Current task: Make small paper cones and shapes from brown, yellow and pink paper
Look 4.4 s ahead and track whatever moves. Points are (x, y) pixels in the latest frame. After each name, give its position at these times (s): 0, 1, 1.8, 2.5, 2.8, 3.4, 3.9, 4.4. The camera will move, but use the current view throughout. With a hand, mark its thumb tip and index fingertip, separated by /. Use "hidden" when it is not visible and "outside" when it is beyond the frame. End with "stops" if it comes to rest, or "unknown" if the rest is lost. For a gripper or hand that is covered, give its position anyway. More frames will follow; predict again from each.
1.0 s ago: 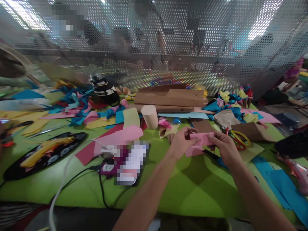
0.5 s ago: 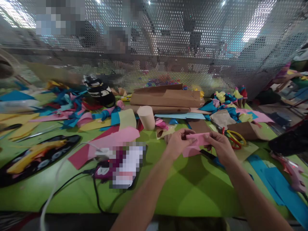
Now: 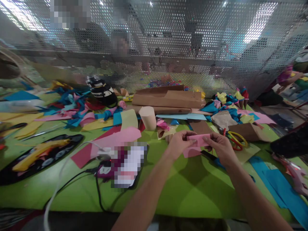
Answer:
left hand: (197, 142)/(196, 135) (196, 136)/(196, 140) (197, 136)/(196, 142) (201, 144)/(199, 145) (199, 141)/(196, 143) (197, 139)/(196, 145) (192, 135)/(194, 128) (205, 147)/(208, 134)
right hand: (203, 137)/(204, 141) (202, 138)/(203, 143) (202, 138)/(204, 143) (198, 141)/(200, 144) (204, 136)/(206, 140) (203, 138)/(205, 143) (211, 134)/(215, 137) (208, 134)/(210, 140)

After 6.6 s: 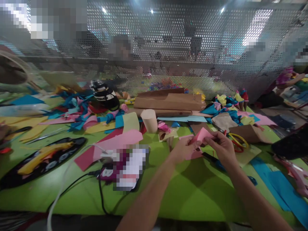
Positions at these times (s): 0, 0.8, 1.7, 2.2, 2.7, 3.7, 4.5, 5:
small pink paper square: (202, 135) (199, 135) (200, 153) (202, 151) (203, 151) (205, 151) (209, 142) (208, 140)
left hand: (202, 140)/(204, 144) (199, 138)/(198, 140) (195, 147)/(197, 149) (201, 145)/(201, 148) (200, 145)/(202, 149) (201, 147)/(203, 150) (200, 144)/(199, 148) (202, 143)/(200, 146)

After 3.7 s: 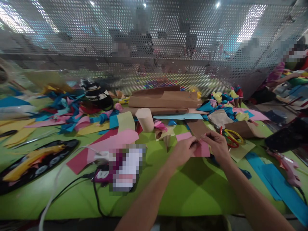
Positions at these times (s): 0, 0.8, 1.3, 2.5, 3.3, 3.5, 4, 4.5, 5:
small pink paper square: (202, 148) (205, 139) (204, 137) (204, 141) (204, 137) (199, 131) (199, 130) (200, 134) (200, 136)
left hand: (198, 145)/(200, 147) (197, 141)/(196, 145) (198, 140)/(197, 144) (197, 141)/(197, 145) (195, 137)/(194, 143) (189, 133)/(190, 136) (189, 133)/(190, 135) (190, 135)/(190, 136) (191, 136)/(193, 136)
right hand: (202, 135)/(206, 140) (207, 131)/(209, 134) (203, 135)/(204, 134) (199, 138)/(202, 140) (213, 127)/(212, 127) (211, 129)/(211, 127) (205, 132)/(206, 131) (201, 137)/(200, 137) (199, 138)/(197, 137)

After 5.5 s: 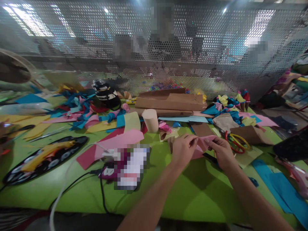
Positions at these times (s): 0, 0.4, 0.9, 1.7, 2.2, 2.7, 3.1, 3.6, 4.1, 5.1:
small pink paper square: (205, 142) (205, 142) (208, 138) (206, 141) (204, 139) (205, 141) (205, 140) (203, 138) (202, 136) (208, 137)

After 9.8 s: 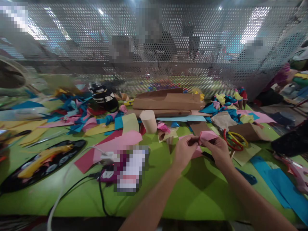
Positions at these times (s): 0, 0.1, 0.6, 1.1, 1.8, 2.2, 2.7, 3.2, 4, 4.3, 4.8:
small pink paper square: (207, 136) (207, 136) (207, 136) (207, 135) (207, 135) (206, 135) (204, 137) (202, 140) stops
right hand: (201, 139)/(201, 138) (201, 139)/(201, 138) (200, 141)/(200, 138) (200, 140)/(201, 139) (201, 139)/(202, 140) (201, 138)/(201, 137) (206, 136)/(207, 133) (200, 142)/(201, 141) (205, 137)/(205, 138) (205, 137)/(205, 138) (202, 140)/(203, 140)

